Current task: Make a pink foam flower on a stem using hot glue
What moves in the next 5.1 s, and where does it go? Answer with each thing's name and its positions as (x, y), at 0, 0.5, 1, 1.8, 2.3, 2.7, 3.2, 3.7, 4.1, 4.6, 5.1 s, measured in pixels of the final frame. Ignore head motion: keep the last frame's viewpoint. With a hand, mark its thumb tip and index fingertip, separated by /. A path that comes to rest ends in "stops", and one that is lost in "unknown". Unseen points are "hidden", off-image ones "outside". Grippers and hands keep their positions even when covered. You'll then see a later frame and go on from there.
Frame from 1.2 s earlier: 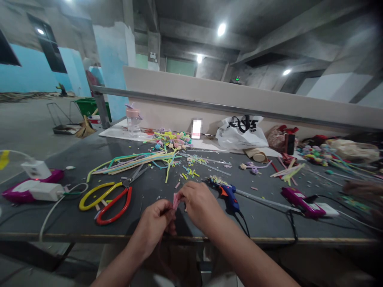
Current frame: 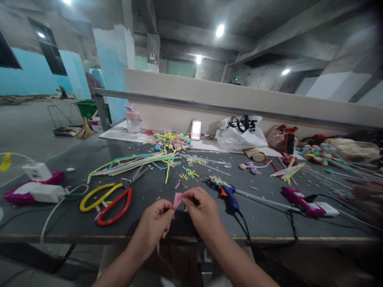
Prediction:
pink foam flower on a long stem: (177, 202) (177, 202) (176, 204) (180, 207) (178, 210) (178, 212) (179, 207) (169, 198) (174, 193) (177, 195) (181, 200)
left hand: (175, 210)/(174, 214) (176, 211)/(174, 215) (177, 205)/(172, 217) (176, 219)/(177, 217) (179, 218)/(177, 213) (180, 223)/(177, 221) (181, 216)/(186, 210) (169, 201)/(176, 206) (174, 197)/(178, 203) (177, 199)/(180, 206) (180, 203)/(183, 213)
right hand: (186, 199)/(182, 201) (186, 198)/(182, 202) (185, 198)/(181, 203) (179, 216)/(176, 217) (179, 220)/(176, 217) (181, 223)/(180, 223) (178, 215)/(180, 221) (192, 209)/(200, 226) (195, 204)/(194, 219) (195, 205)/(194, 211) (195, 204)/(194, 199)

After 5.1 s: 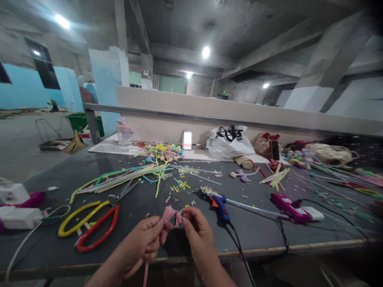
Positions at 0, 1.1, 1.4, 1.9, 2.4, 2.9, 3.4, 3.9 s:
pink foam flower on a long stem: (168, 214) (170, 221) (171, 221) (172, 224) (174, 223) (175, 221) (174, 224) (169, 219)
left hand: (167, 219)/(170, 229) (176, 225)/(171, 241) (173, 222)/(167, 246) (174, 225)/(172, 246) (173, 232)/(167, 225) (171, 230)/(171, 230) (173, 231)/(172, 235) (169, 222)/(164, 223)
right hand: (183, 218)/(182, 213) (179, 219)/(178, 224) (177, 220)/(178, 224) (175, 231)/(173, 206) (174, 224)/(174, 216) (173, 224)/(174, 214) (171, 228)/(176, 226) (169, 230)/(169, 215)

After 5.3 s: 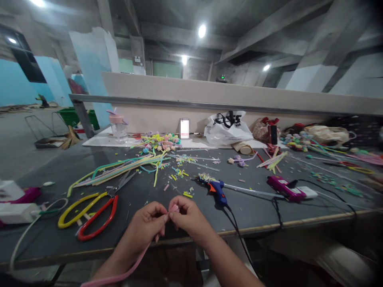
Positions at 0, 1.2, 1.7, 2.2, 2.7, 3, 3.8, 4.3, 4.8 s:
pink foam flower on a long stem: (173, 211) (175, 209) (171, 206) (171, 206) (170, 206) (171, 207) (173, 207) (175, 212) (170, 221)
left hand: (170, 215)/(168, 218) (173, 215)/(170, 219) (169, 209)/(164, 213) (170, 210)/(164, 215) (170, 212)/(168, 216) (170, 214)/(169, 218) (172, 215)/(168, 213) (152, 222)/(149, 226) (169, 218)/(164, 229)
right hand: (170, 216)/(171, 213) (170, 212)/(171, 212) (168, 217)/(167, 200) (167, 215)/(168, 204) (166, 214)/(169, 207) (166, 212)/(169, 211) (168, 211)/(170, 208) (169, 215)/(172, 212) (169, 232)/(162, 214)

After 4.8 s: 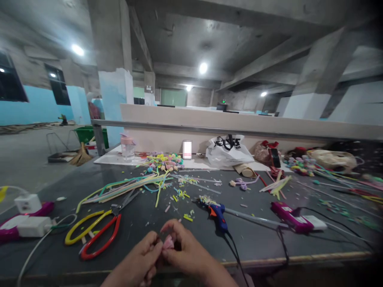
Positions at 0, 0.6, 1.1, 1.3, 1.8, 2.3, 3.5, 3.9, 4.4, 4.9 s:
pink foam flower on a long stem: (168, 244) (168, 254) (169, 253) (168, 247) (169, 243) (167, 251) (152, 215) stops
left hand: (168, 240)/(162, 252) (171, 253)/(169, 266) (169, 251)/(169, 272) (167, 246)/(162, 269) (167, 248)/(166, 261) (172, 250)/(168, 271) (155, 219)/(157, 228) (155, 219)/(158, 229) (155, 220)/(158, 230) (154, 218)/(159, 226)
right hand: (167, 256)/(162, 236) (170, 267)/(160, 251) (175, 261)/(161, 247) (170, 257)/(164, 233) (171, 245)/(166, 234) (170, 253)/(163, 251) (180, 209)/(173, 208) (184, 220)/(180, 221) (188, 217)/(183, 211) (185, 219)/(182, 219)

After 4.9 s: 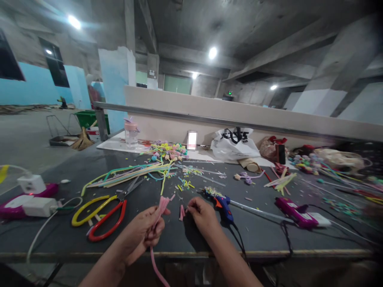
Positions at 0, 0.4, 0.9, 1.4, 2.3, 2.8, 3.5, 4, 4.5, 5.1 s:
blue hot glue gun: (223, 205) (223, 205) (223, 205) (223, 203) (198, 227) (197, 227) (209, 221) (227, 206) (225, 204) (229, 207)
short pink foam piece: (187, 210) (182, 209) (177, 207) stops
left hand: (163, 208)/(168, 215) (164, 210)/(167, 219) (163, 210)/(167, 219) (162, 210)/(165, 219) (164, 208)/(165, 221) stops
right hand: (191, 209)/(189, 209) (192, 207)/(189, 202) (225, 213)/(230, 215) (228, 210)/(222, 202) (198, 242)/(189, 240) (196, 242)/(190, 232) (207, 230)/(198, 228) (228, 201)/(220, 205) (231, 197)/(230, 212) (190, 212)/(184, 212)

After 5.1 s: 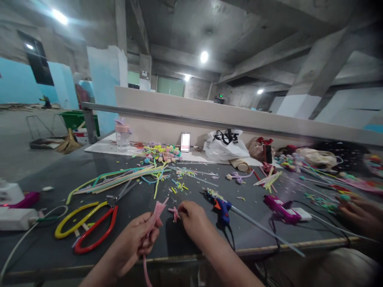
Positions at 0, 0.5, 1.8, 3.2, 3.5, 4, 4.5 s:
pink foam flower on a long stem: (159, 210) (158, 209) (162, 217) (167, 224) (172, 232) (179, 243) (177, 242)
left hand: (159, 215)/(160, 227) (159, 214)/(159, 226) (165, 217)/(163, 233) (162, 236)/(159, 247) (166, 240)/(165, 251) (177, 240)/(170, 268) (173, 245)/(176, 244)
right hand: (183, 214)/(177, 214) (180, 210)/(176, 212) (169, 217)/(166, 220) (168, 227)/(167, 213) (172, 234)/(173, 230) (185, 240)/(183, 243) (182, 238)/(181, 242)

